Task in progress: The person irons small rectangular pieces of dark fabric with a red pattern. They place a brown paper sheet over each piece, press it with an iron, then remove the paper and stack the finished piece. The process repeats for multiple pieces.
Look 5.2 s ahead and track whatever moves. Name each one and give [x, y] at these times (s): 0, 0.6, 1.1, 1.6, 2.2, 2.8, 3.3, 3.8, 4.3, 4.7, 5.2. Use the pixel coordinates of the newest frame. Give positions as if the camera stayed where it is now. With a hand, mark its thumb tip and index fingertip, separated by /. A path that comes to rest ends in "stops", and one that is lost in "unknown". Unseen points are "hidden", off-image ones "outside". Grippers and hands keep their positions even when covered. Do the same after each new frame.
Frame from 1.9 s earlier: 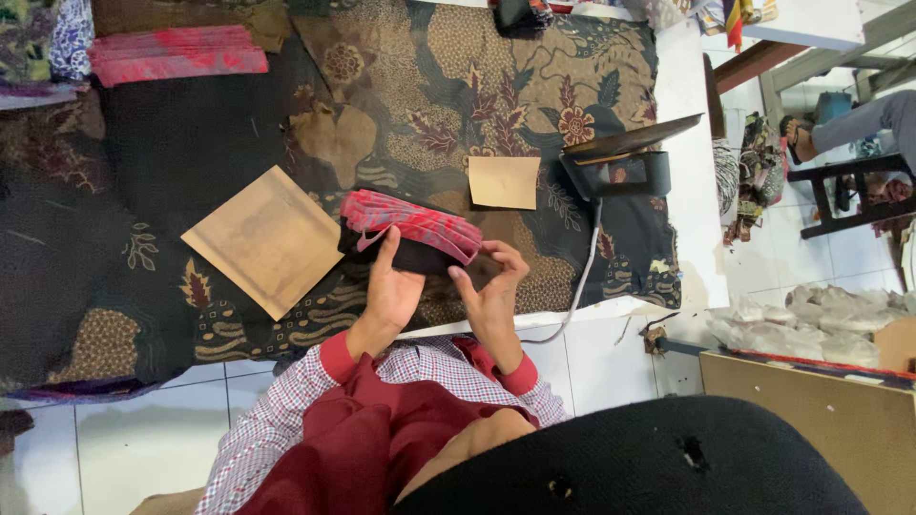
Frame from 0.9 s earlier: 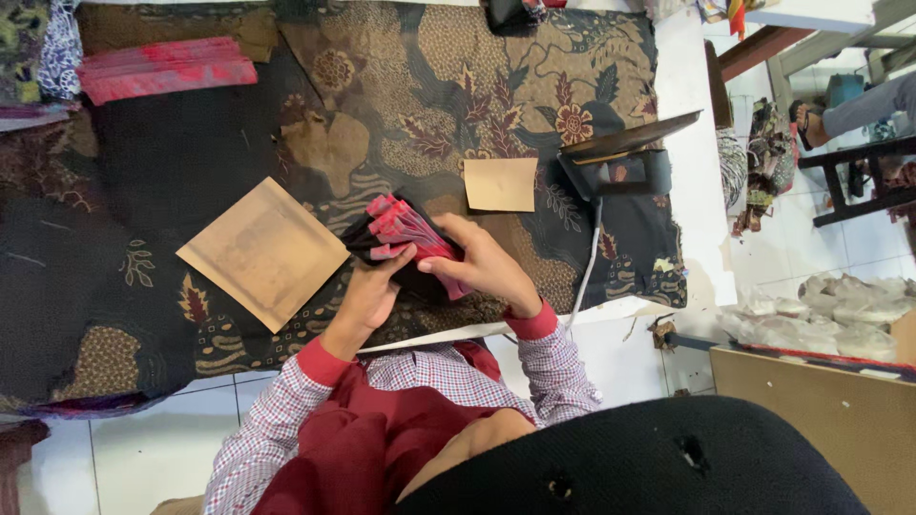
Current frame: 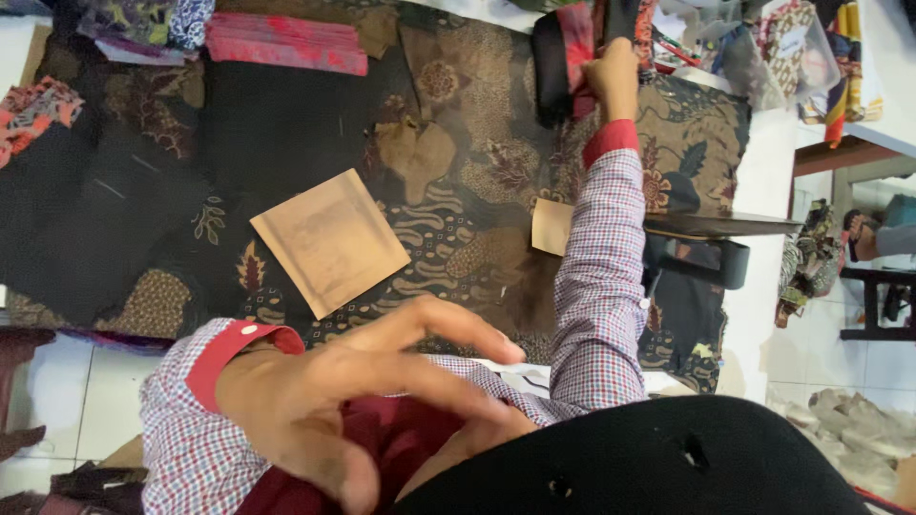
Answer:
bundle of folded black and red fabric pieces: [565, 64] [569, 95] stops
large brown paper sheet: [329, 242] [329, 242] [325, 239] [368, 225] [554, 221] [564, 240] stops
electric iron: [698, 248] [698, 248] [698, 248] [698, 248] [698, 248] [698, 248] [698, 248] [708, 221] [559, 286] [539, 284] [707, 226]
black fabric piece with red patterned edge: hidden hidden hidden hidden hidden [310, 122] [309, 113] [448, 208] [448, 255] [446, 257] [456, 254]
left hand: [348, 490]/[476, 416] outside/[479, 511] outside outside [339, 57]/[339, 69] [310, 62]/[300, 55] [303, 64]/[300, 62] [448, 197]/[450, 188] [441, 205]/[435, 201] stops
right hand: [582, 74]/[597, 66] [459, 132]/[477, 119] [372, 264]/[388, 196] [423, 240]/[436, 239] [590, 253]/[592, 254] [660, 292]/[675, 294] [669, 283]/[714, 285] [713, 239]/[724, 238] [533, 265]/[576, 270] [511, 267]/[544, 264] [721, 233]/[721, 234]

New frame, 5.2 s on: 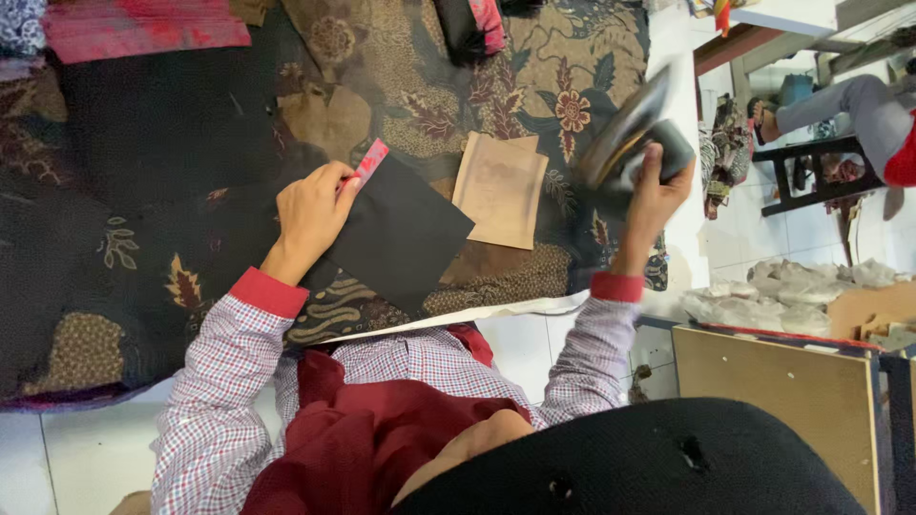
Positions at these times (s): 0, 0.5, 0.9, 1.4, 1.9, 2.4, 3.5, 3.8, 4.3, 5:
large brown paper sheet: [499, 190] [499, 190] [495, 196] [537, 171] [390, 222] stops
electric iron: [637, 140] [636, 159] stops
black fabric piece with red patterned edge: [394, 229] [389, 204] [426, 139] [389, 210] [384, 218] stops
left hand: [358, 180]/[351, 177] [373, 172]/[360, 161] [403, 155]/[406, 146] [403, 271]/[402, 265] [345, 261]/[336, 250] [355, 266]/[340, 198] [358, 274]/[341, 201] stops
right hand: [651, 145]/[652, 145] [542, 226]/[580, 217] [500, 238]/[541, 213] [560, 215]/[553, 217] [447, 237]/[451, 214] [434, 253]/[443, 228] [432, 263]/[433, 230] stops

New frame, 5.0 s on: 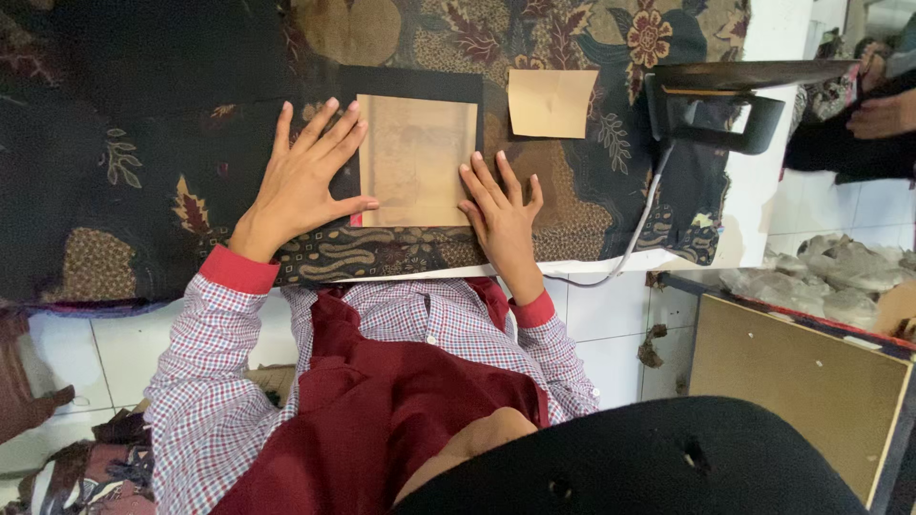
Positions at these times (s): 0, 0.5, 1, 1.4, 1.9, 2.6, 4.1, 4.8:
electric iron: [723, 103] [723, 103] [723, 103] [723, 103] [723, 103] [677, 140] [504, 165] [695, 141]
black fabric piece with red patterned edge: [411, 149] [412, 151] [426, 148] [432, 149] [428, 150] [425, 151] stops
left hand: [378, 207]/[363, 124] [379, 208]/[365, 125] [444, 212]/[469, 166] [455, 215]/[504, 167] [459, 202]/[492, 180] [449, 220]/[482, 183] [439, 206]/[461, 152] [438, 209]/[483, 150]
right hand: [459, 204]/[464, 166] [459, 207]/[464, 169] [484, 215]/[511, 187] [484, 222]/[504, 210] [546, 204]/[576, 183] [690, 165]/[698, 158] [506, 139]/[536, 144] [692, 177]/[708, 179]

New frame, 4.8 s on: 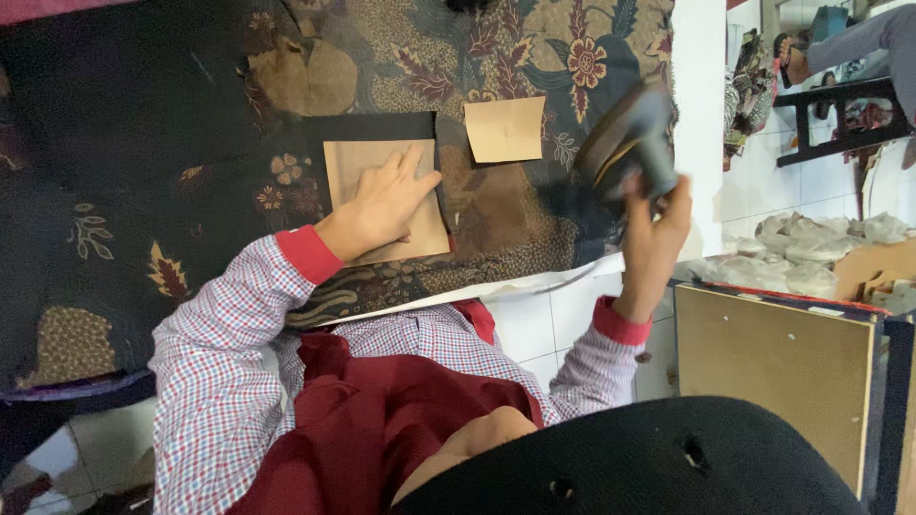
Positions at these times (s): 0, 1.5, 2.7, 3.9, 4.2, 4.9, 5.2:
large brown paper sheet: [382, 197] [377, 204] [365, 215] [373, 208] [375, 225] stops
small brown paper card: [504, 130] [412, 130] [506, 78] stops
electric iron: [627, 150] [636, 120] [636, 120] [636, 120] [636, 120] [621, 135] [457, 285]
black fabric piece with red patterned edge: [376, 186] [366, 193] [351, 209] [364, 198] [372, 202] [374, 219] [372, 218]
left hand: [403, 241]/[438, 179] [403, 240]/[425, 143] [328, 226]/[331, 199] [337, 254]/[334, 210] [343, 253]/[344, 206] [343, 256]/[340, 219] [343, 253]/[340, 221]
right hand: [632, 182]/[647, 181] [439, 155]/[410, 130] [369, 249]/[349, 192] [369, 246]/[351, 193] [463, 198]/[492, 170] [635, 145]/[652, 118] [463, 277]/[481, 251]

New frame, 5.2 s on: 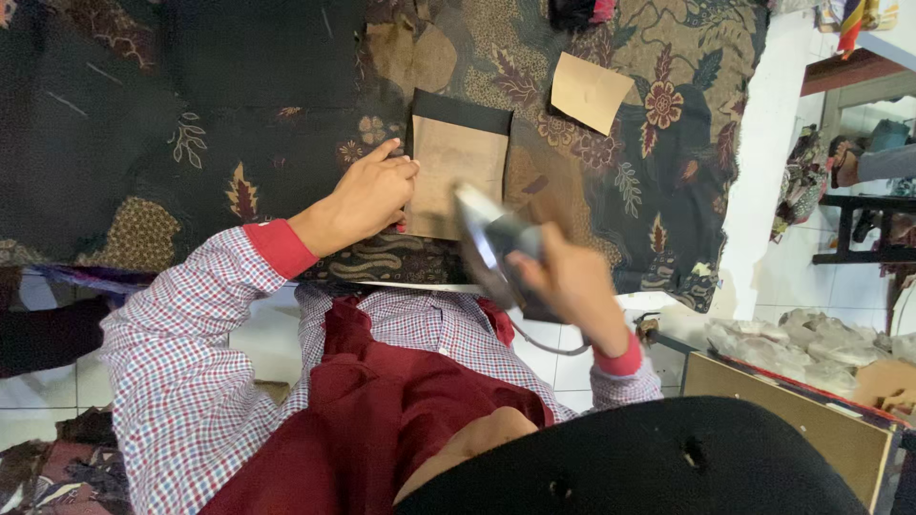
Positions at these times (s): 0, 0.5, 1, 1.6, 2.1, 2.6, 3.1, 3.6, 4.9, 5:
small brown paper card: [590, 93] [590, 93] [590, 93] [590, 93] [590, 93] [590, 93] [590, 93] [586, 90] [422, 98] [480, 68]
electric iron: [508, 257] [456, 269] [437, 240] [436, 216] [439, 180] [453, 162] [710, 141] [703, 147] stops
left hand: [398, 219]/[404, 189] [397, 203]/[403, 189] [401, 164]/[422, 169] [425, 113]/[424, 112] [441, 82]/[442, 76] [416, 224]/[419, 200] [436, 230]/[427, 187] [450, 209]/[448, 189] [460, 203]/[465, 190] [459, 192]/[466, 184]
right hand: [511, 257]/[532, 238] [434, 280]/[465, 266] [421, 234]/[451, 232] [424, 201]/[454, 203] [425, 150]/[456, 153] [446, 127]/[480, 124] [710, 166]/[727, 163] [572, 124]/[571, 81] [452, 130]/[421, 108] [499, 96]/[478, 66]

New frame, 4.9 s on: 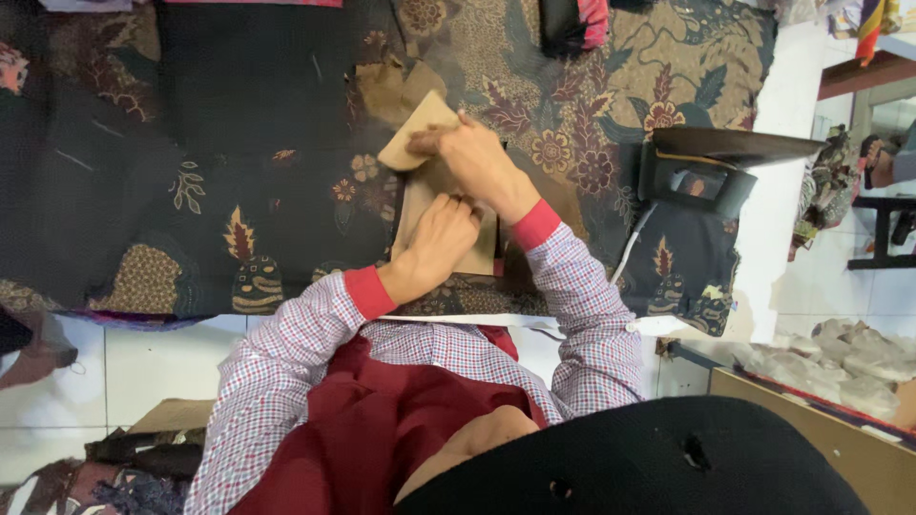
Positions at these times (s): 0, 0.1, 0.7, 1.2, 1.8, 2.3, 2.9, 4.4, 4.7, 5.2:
large brown paper sheet: [445, 215] [446, 215] [466, 207] [463, 194] [460, 193] [460, 196] [449, 202] [405, 213] stops
small brown paper card: [419, 133] [474, 101] [570, 119] stops
electric iron: [708, 167] [708, 167] [708, 167] [708, 167] [708, 167] [708, 167] [699, 168] [550, 217] stops
black fabric piece with red patterned edge: [447, 205] [446, 204] [459, 203] [457, 196] [457, 197] [457, 203] [450, 207] [427, 209] stops
left hand: [462, 231]/[467, 218] [461, 220]/[467, 212] [483, 219]/[503, 203] [483, 221]/[494, 200] [482, 222]/[495, 199] [482, 226]/[494, 204] [478, 232]/[497, 203] [404, 183]/[396, 165] [405, 185]/[406, 163] [402, 188]/[411, 168]
right hand: [450, 161]/[419, 142] [493, 127]/[471, 101] [506, 172]/[516, 162] [502, 158]/[510, 147] [513, 180]/[518, 166] [518, 202]/[514, 180] [688, 185]/[721, 187] [429, 159]/[422, 143] [434, 150]/[428, 143] [424, 152]/[430, 149]

